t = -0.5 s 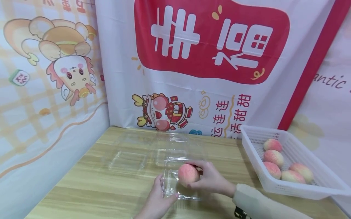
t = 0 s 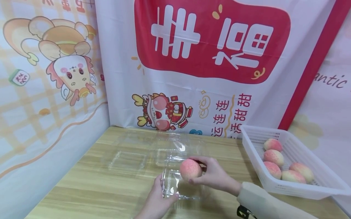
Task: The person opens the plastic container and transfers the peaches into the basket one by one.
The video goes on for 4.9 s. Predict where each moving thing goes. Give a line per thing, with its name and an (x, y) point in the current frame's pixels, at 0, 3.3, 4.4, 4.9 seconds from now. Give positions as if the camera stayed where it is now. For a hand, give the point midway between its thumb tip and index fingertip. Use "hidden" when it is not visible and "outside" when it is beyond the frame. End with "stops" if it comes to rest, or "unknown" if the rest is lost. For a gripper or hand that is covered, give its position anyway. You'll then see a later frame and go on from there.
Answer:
pink and yellow peach: (190, 170) hidden (287, 158) (287, 158)

